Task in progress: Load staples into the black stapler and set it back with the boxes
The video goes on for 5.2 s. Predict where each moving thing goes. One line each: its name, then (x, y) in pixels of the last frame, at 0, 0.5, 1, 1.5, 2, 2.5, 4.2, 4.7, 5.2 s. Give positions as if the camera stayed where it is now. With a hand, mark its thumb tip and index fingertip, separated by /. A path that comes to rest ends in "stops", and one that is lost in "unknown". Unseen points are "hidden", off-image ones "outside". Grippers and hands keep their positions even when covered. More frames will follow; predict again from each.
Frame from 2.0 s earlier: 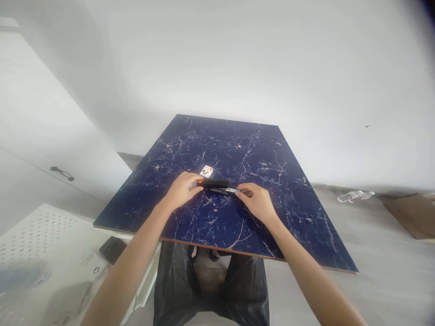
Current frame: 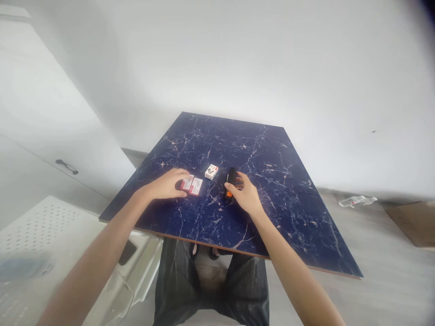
black stapler with orange button: (231, 182) (231, 182) (231, 182) (231, 181) (232, 182) (231, 182) (300, 175) stops
white printed staple box: (211, 171) (211, 171) (211, 171) (213, 170) (222, 173) (222, 173) (288, 169) stops
red and white staple box: (194, 186) (194, 185) (220, 189) (220, 188) (221, 188) (220, 188) (291, 182) stops
left hand: (185, 194)/(194, 178) (195, 196)/(202, 178) (223, 199)/(228, 182) (210, 168)/(212, 160) (216, 174)/(219, 166) (215, 198)/(224, 174) (288, 189)/(293, 179) (242, 177)/(243, 171) (223, 177)/(223, 169)
right hand: (227, 183)/(234, 172) (227, 184)/(234, 173) (230, 183)/(233, 173) (229, 183)/(233, 173) (230, 183)/(233, 173) (231, 184)/(232, 174) (303, 175)/(298, 170) (250, 181)/(248, 169) (226, 181)/(224, 171)

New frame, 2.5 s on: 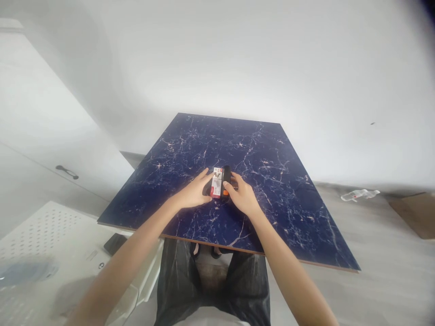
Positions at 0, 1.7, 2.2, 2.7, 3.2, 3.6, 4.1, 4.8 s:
black stapler with orange button: (226, 181) (296, 172) stops
white printed staple box: (217, 173) (284, 166) stops
red and white staple box: (215, 187) (287, 179) stops
left hand: (211, 198)/(219, 173) (284, 186)/(290, 176) (237, 176)/(239, 169) (219, 176)/(219, 168) (218, 177)/(219, 170) stops
right hand: (226, 183)/(228, 173) (299, 172)/(294, 167) (245, 179)/(243, 168) (222, 181)/(220, 171) stops

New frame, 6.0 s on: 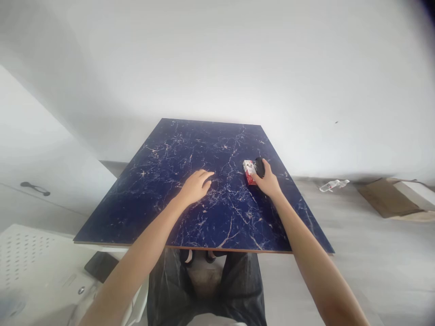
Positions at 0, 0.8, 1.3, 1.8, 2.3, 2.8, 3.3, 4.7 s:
black stapler with orange button: (260, 168) (167, 163) stops
white printed staple box: (249, 166) (177, 158) (168, 156) stops
red and white staple box: (251, 177) (194, 169) (136, 161) stops
left hand: (210, 181)/(215, 174) (161, 174)/(162, 165) (155, 171)/(156, 166) (155, 170)/(158, 165) (155, 170)/(156, 163) (155, 170)/(156, 162) (157, 173)/(157, 163) (162, 172)/(163, 165)
right hand: (252, 174)/(263, 159) (174, 166)/(175, 151) (177, 166)/(175, 158) (181, 165)/(177, 160) (186, 165)/(180, 164) (190, 164)/(183, 163) (193, 160)/(192, 157) (181, 170)/(176, 165)

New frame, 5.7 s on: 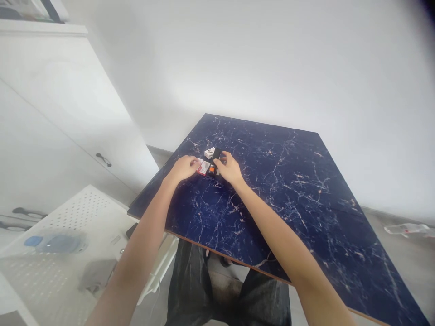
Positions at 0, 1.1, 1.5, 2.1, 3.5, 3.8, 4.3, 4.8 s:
black stapler with orange button: (215, 163) (229, 168) (257, 187) (271, 194) (257, 187) stops
white printed staple box: (209, 152) (223, 163) (250, 180) hidden (253, 176) stops
red and white staple box: (203, 167) (222, 178) (252, 201) hidden (233, 196) stops
silver strip of staples: hidden hidden hidden hidden hidden (281, 208) (281, 208) (285, 200)
left hand: (199, 160)/(199, 159) (226, 186)/(230, 164) (255, 209)/(259, 182) (276, 208)/(275, 181) (241, 188)/(244, 181) (241, 187)/(244, 181) stops
right hand: (217, 160)/(221, 152) (239, 181)/(232, 165) (268, 204)/(259, 184) (282, 207)/(275, 191) (269, 197)/(271, 198) (281, 200)/(277, 198) (288, 208)/(287, 204) (292, 203)/(284, 197)

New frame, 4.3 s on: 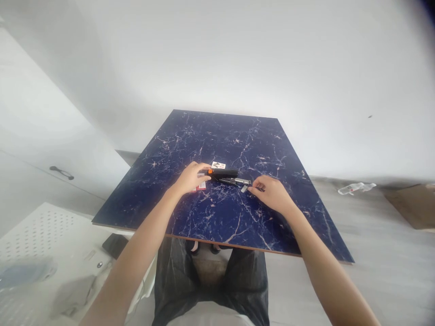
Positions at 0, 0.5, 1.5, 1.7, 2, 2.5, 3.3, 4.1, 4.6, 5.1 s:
left hand: (209, 177)/(211, 168) (208, 176)/(210, 168) (208, 176)/(210, 169) (208, 177)/(210, 169) (208, 177)/(210, 169) (208, 177)/(210, 169) (209, 180)/(212, 169) (212, 182)/(214, 171) (196, 194)/(200, 176) (209, 195)/(219, 177)
right hand: (249, 188)/(248, 184) (250, 183)/(244, 178) (257, 186)/(253, 184) (245, 178)/(241, 176) (241, 180)/(238, 179) (242, 182)/(239, 180) (243, 183)/(240, 177) (234, 182)/(235, 167) (226, 178)/(235, 160) (226, 179)/(233, 160)

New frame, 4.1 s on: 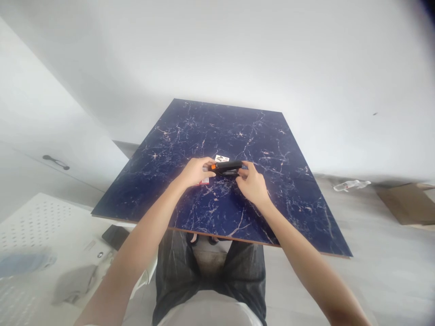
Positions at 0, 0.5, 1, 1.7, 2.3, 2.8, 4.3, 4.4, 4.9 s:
black stapler with orange button: (227, 168) (233, 171) (234, 170) (234, 171) (234, 170) (234, 171) (234, 171) (234, 171) (248, 170)
white printed staple box: (222, 158) (222, 158) (222, 158) (223, 160) (225, 163) (226, 164) (226, 164) (227, 164) (239, 162)
red and white staple box: (205, 181) (204, 179) (212, 178) (223, 179) (223, 179) (224, 179) (223, 178) (224, 178) (238, 176)
left hand: (216, 176)/(219, 165) (200, 188)/(204, 169) (214, 189)/(223, 172) (219, 163)/(225, 154) (224, 177)/(228, 162) (223, 186)/(226, 159) (222, 190)/(232, 165) (223, 189)/(232, 166) (239, 187)/(245, 166)
right hand: (239, 177)/(240, 161) (231, 173)/(240, 155) (231, 173)/(238, 154) (233, 174)/(235, 158) (233, 173)/(235, 158) (233, 173)/(235, 158) (236, 175)/(236, 166) (236, 175)/(236, 166) (252, 171)/(249, 162)

